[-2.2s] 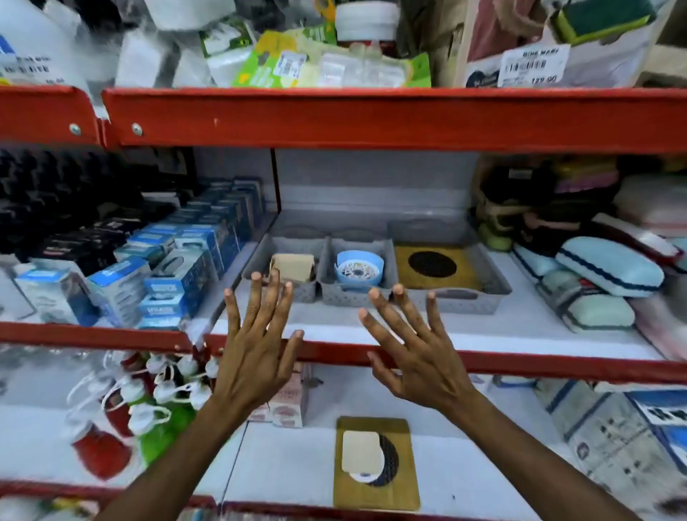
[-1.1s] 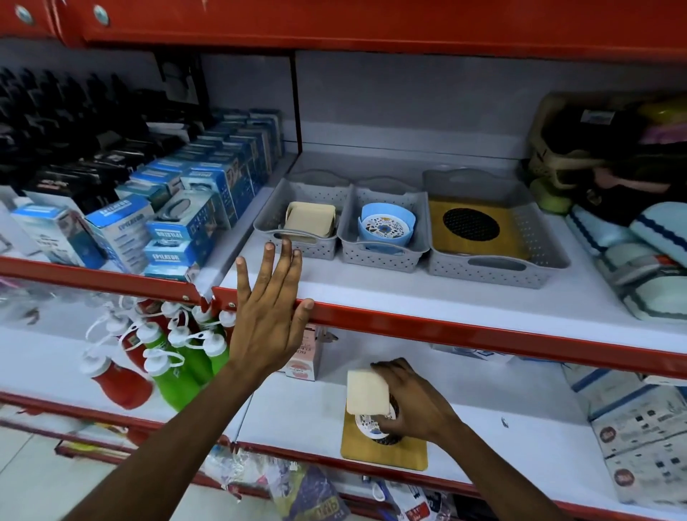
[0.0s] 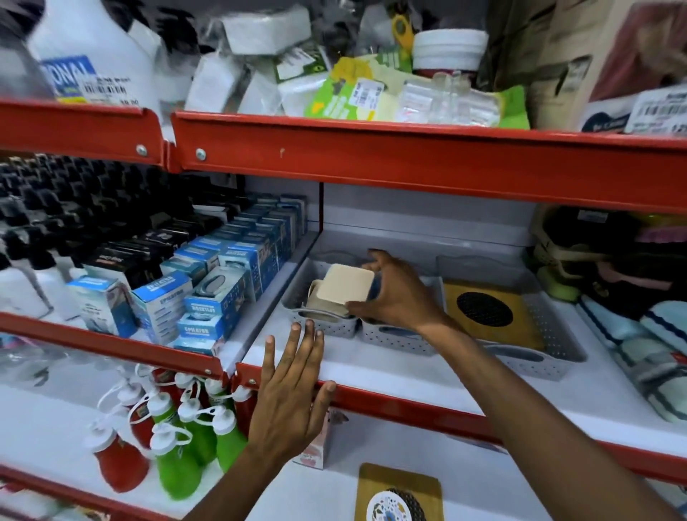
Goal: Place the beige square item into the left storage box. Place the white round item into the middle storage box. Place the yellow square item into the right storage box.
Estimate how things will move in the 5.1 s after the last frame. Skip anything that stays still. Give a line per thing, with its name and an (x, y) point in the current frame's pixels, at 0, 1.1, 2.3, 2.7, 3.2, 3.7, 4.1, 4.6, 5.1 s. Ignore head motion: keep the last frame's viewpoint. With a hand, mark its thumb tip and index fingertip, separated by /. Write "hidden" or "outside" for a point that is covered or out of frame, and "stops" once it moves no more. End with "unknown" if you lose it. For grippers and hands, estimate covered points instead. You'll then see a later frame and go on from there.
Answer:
beige square lid: (346, 285) (330, 296) stops
white round patterned item: (389, 509) (389, 509) (395, 479) (408, 380) (413, 339) (403, 302) stops
yellow square trivet with black mesh center: (400, 501) (400, 501) (400, 501) (400, 501) (400, 501) (400, 501) (400, 501) (400, 501) outside
left hand: (331, 379)/(321, 332) (329, 376)/(319, 331) (329, 376)/(319, 332) (330, 377)/(319, 333) (329, 377)/(320, 333) (330, 376)/(320, 333) (330, 377)/(319, 332) (379, 512)/(375, 458) outside/(363, 489)
right hand: (345, 310)/(366, 253) (393, 480)/(379, 418) (397, 508)/(403, 441) (398, 419)/(433, 347) (398, 373)/(437, 308) (391, 309)/(416, 292) (409, 314)/(425, 275) (436, 510)/(424, 461) outside

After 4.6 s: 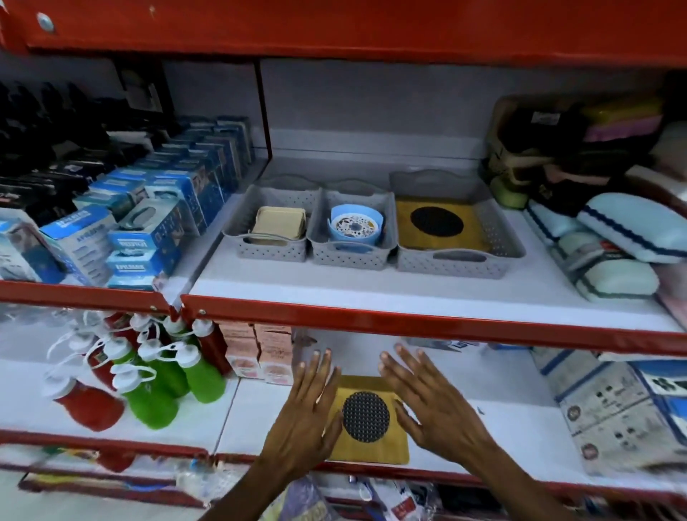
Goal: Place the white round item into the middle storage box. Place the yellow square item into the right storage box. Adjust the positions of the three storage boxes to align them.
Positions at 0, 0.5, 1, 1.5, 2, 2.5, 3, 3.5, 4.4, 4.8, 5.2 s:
yellow square trivet with black mesh center: (366, 417) (366, 417) (370, 392) (387, 311) (381, 253) (437, 211) (446, 213) (443, 216) (438, 220) stops
left hand: (343, 410)/(338, 368) (344, 420)/(333, 396) (322, 401)/(328, 390) (317, 310)/(317, 290) (320, 247)/(321, 233) (403, 206)/(403, 196) (432, 219)/(437, 214) (426, 229)/(423, 233) (338, 214)/(346, 229) (295, 191)/(314, 199) (266, 214)/(270, 216)
right hand: (392, 401)/(381, 363) (393, 421)/(400, 422) (416, 404)/(413, 386) (461, 309)/(473, 285) (419, 293)/(427, 249) (495, 268)/(468, 222) (468, 232)/(465, 226) (464, 247)/(463, 240) (381, 231)/(384, 245) (364, 218)/(352, 220) (292, 221)/(311, 239)

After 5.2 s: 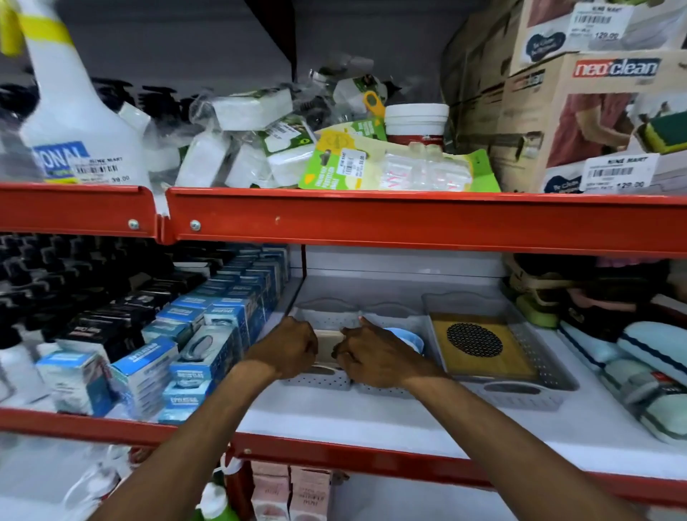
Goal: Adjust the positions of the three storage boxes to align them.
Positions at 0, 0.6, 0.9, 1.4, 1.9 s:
small gray basket with beige lids: (320, 346) (317, 350) (313, 378) (309, 389) (314, 390)
small gray basket with blue holder: (395, 350) (393, 353) (396, 382) (400, 399) (408, 399)
left hand: (315, 342)/(316, 343) (320, 375)/(337, 371) (316, 404)/(332, 406) (319, 423)/(337, 420) (322, 419)/(349, 436)
right hand: (341, 351)/(357, 367) (389, 384)/(379, 376) (396, 420)/(378, 416) (408, 396)/(401, 384) (490, 410)/(471, 401)

